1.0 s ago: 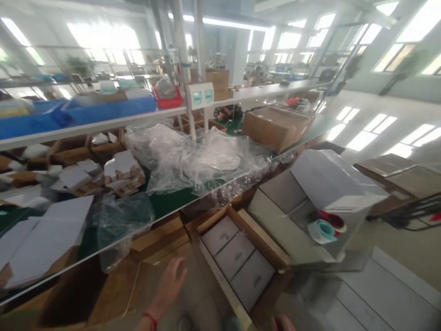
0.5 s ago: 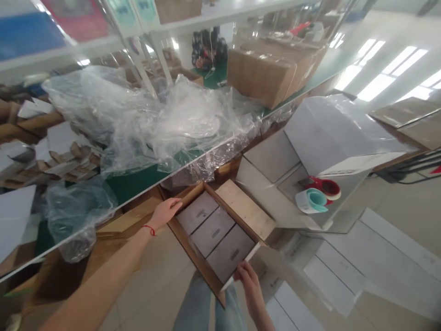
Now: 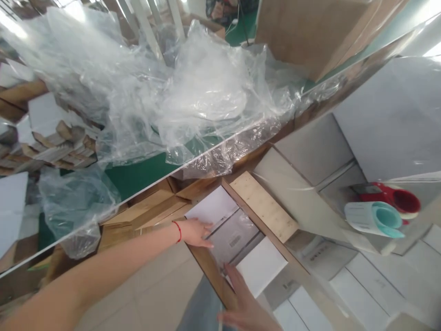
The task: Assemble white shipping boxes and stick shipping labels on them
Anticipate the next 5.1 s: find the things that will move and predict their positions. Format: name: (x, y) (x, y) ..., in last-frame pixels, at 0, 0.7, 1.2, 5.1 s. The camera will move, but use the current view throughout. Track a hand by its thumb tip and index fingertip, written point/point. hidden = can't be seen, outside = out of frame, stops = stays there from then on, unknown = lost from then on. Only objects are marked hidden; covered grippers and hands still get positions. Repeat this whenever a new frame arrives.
left hand: (213, 251)/(213, 242) (215, 220)/(215, 211) (210, 208)/(199, 203) (200, 231)/(202, 224)
right hand: (218, 309)/(225, 265) (241, 274)/(250, 275) (252, 274)/(251, 274) unknown

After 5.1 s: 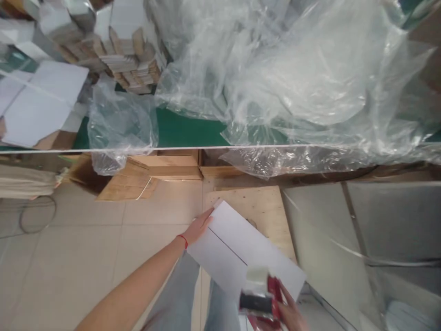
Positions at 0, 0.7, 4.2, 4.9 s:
white shipping box: (241, 257) (221, 245) (230, 241) (238, 251)
red tape dispenser: hidden (209, 260) (213, 246) outside
left hand: (215, 217)/(216, 209) (204, 224)/(208, 227) (200, 221)/(209, 213) (245, 291)/(257, 258)

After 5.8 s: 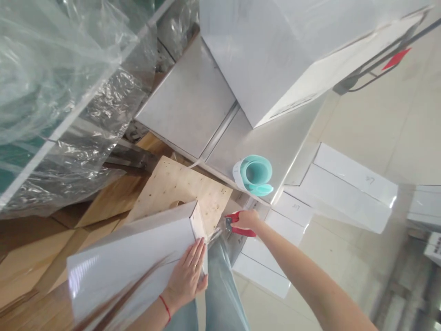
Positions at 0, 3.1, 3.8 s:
white shipping box: (138, 271) outside outside
red tape dispenser: (239, 223) (179, 256) (95, 329)
left hand: (206, 274)/(206, 246) outside/(69, 318) outside
right hand: (232, 224)/(240, 221) (166, 264)/(187, 257) outside

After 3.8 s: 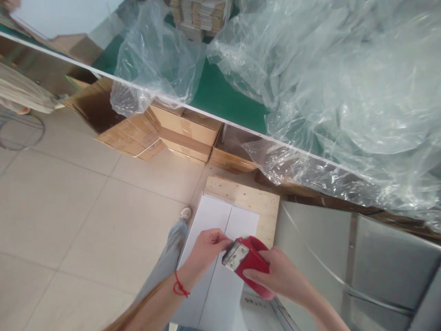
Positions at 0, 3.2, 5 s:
white shipping box: (217, 262) (216, 247) (232, 245)
red tape dispenser: (248, 264) (278, 246) (281, 259)
left hand: (234, 242)/(228, 248) (195, 210)/(199, 201) (280, 244)/(273, 242)
right hand: (247, 270)/(257, 278) (272, 245)/(282, 254) (281, 252)/(278, 261)

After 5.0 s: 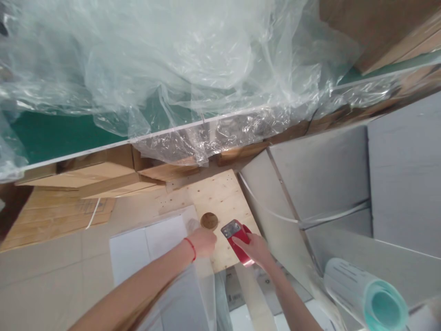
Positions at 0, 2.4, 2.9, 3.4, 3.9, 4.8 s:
white shipping box: (162, 276) (159, 298) (136, 308) (136, 325) (154, 305) (165, 283)
red tape dispenser: (239, 242) hidden hidden (231, 283) (236, 266) (220, 240)
left hand: (224, 231)/(220, 232) (148, 285)/(149, 282) (135, 301)/(145, 288) (128, 317)/(123, 293) (190, 302)/(187, 273) (211, 278)/(205, 280)

